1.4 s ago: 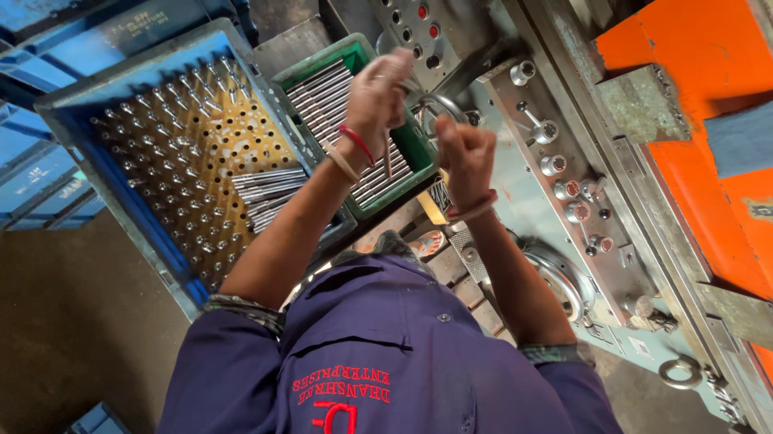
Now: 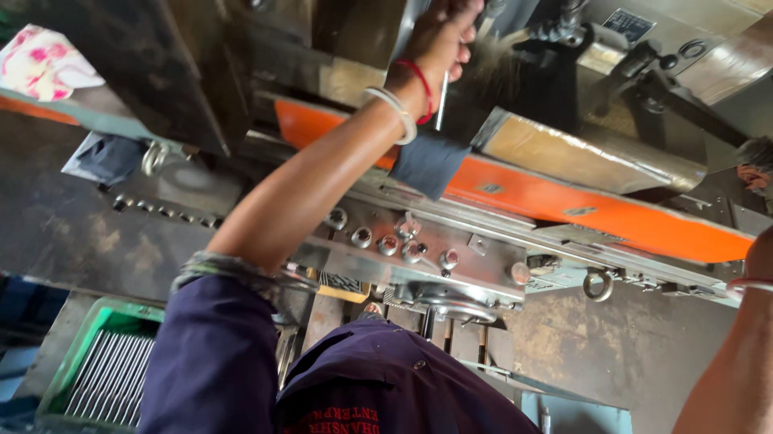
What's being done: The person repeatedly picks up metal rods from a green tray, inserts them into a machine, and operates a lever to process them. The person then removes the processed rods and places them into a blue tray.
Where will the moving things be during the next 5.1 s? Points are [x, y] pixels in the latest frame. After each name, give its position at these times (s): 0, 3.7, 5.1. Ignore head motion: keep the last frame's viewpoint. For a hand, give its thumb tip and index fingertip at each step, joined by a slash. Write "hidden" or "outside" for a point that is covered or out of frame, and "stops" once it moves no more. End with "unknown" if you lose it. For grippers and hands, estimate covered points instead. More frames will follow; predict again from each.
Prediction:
steel rod: [442, 99] [492, 86] [480, 49]
left hand: [479, 3]/[471, 16] [493, 11]/[493, 32] [459, 23]/[463, 34]

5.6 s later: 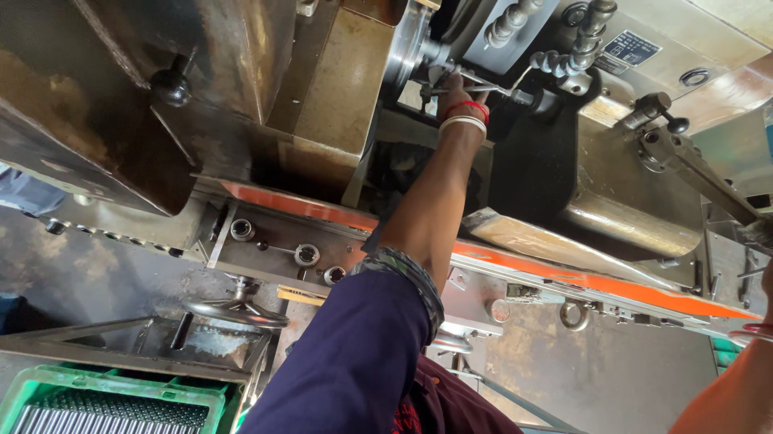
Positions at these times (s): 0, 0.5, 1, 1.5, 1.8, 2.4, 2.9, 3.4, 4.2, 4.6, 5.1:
steel rod: [478, 89] [480, 87] [477, 90] [474, 95] [387, 160] [120, 359] [163, 389] [137, 433] hidden hidden hidden
small ball-tipped control lever: [281, 250] [281, 250] [281, 250] [281, 250] [281, 255] [280, 265] stops
small metal rod clamp: hidden hidden hidden hidden hidden hidden [130, 344] [123, 366] outside hidden hidden
small metal key wrench: hidden hidden hidden hidden hidden hidden [158, 336] [152, 355] hidden hidden hidden
left hand: [449, 63]/[454, 60] [449, 62]/[458, 61] [450, 58]/[453, 54] [445, 57]/[452, 54] [525, 95]/[525, 61] [69, 285]/[73, 289] [133, 316]/[138, 344] [127, 344]/[128, 363] outside outside outside
right hand: [762, 234]/[756, 241] [767, 235]/[758, 244] [770, 248]/[765, 258] [751, 267]/[750, 279] [511, 300]/[514, 301] [255, 296]/[255, 267] [166, 336]/[159, 347] [161, 347]/[163, 362] outside outside outside

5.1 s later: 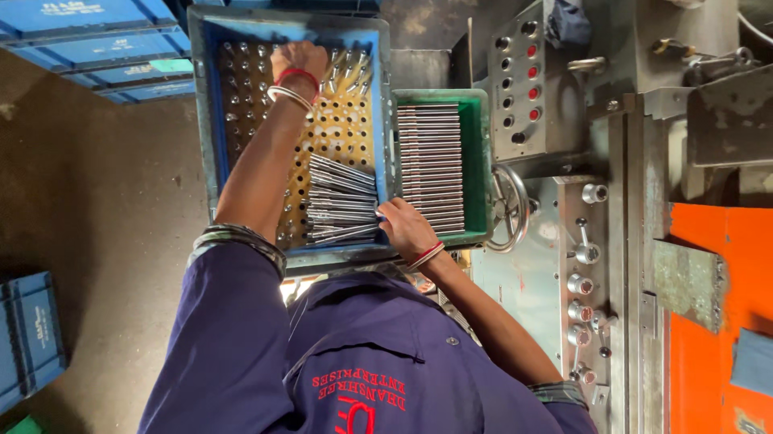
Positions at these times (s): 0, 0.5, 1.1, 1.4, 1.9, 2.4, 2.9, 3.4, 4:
steel rod: [377, 212] [425, 181] [438, 186] [454, 206] [405, 236] [391, 235] hidden hidden [710, 254]
small metal rod clamp: hidden hidden [418, 165] [463, 167] [457, 203] [452, 206] [476, 190] [608, 204] outside
small metal key wrench: hidden hidden [464, 196] [468, 207] [476, 228] [468, 230] [493, 282] [508, 314] hidden
left hand: [322, 55]/[320, 57] [339, 62]/[321, 54] [432, 142]/[432, 157] [465, 158]/[469, 169] [481, 195]/[470, 209] [473, 200]/[458, 213] [508, 196]/[498, 210] [380, 136]/[382, 138] outside
right hand: [382, 224]/[381, 211] [415, 187]/[419, 178] [462, 205]/[470, 217] [454, 230]/[464, 232] [480, 244]/[484, 237] [473, 243]/[477, 235] [495, 250]/[497, 277] [504, 332]/[499, 342] outside

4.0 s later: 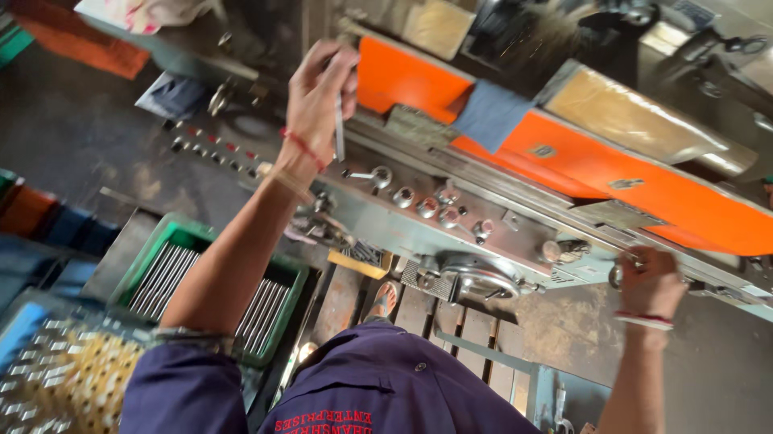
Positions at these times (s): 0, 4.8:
steel rod: [339, 127] [551, 46]
small metal rod clamp: [331, 60] [528, 25]
left hand: [348, 58]/[351, 61] [530, 6]/[535, 15]

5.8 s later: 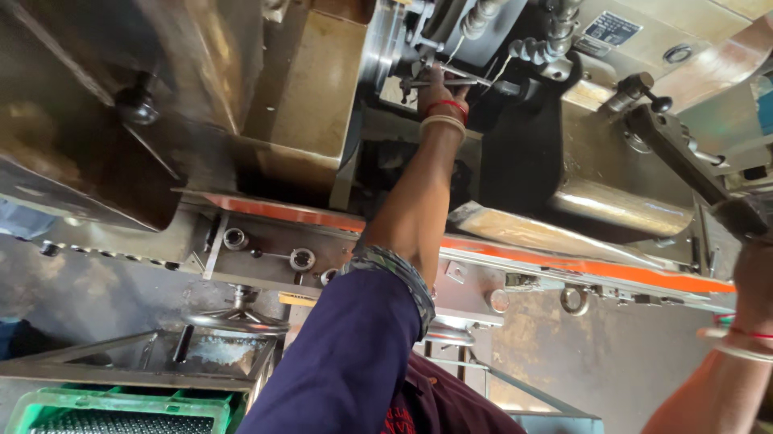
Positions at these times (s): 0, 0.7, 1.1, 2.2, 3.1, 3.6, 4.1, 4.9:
small ball-tipped control lever: [275, 256] [275, 256] [275, 260] [269, 273] stops
small metal rod clamp: [411, 84] hidden hidden outside hidden hidden outside outside
left hand: [429, 48]/[430, 47] [495, 102]/[495, 80] [145, 220]/[117, 201] outside outside outside outside outside
right hand: [757, 230]/[756, 239] [416, 296]/[426, 293] [239, 295]/[234, 247] outside outside outside outside outside

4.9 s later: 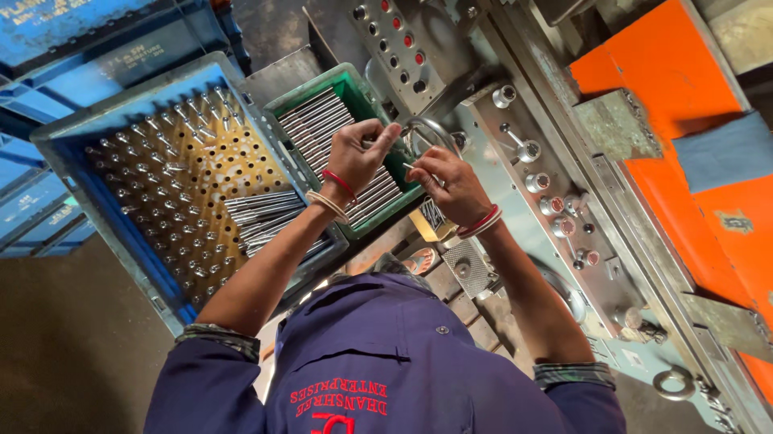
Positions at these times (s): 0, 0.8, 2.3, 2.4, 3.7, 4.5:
small metal rod clamp: [370, 141] [391, 130] hidden hidden hidden hidden
left hand: [396, 129]/[387, 147] [419, 121]/[417, 139] outside outside outside outside
right hand: [412, 173]/[411, 174] [435, 166]/[444, 199] outside outside unknown

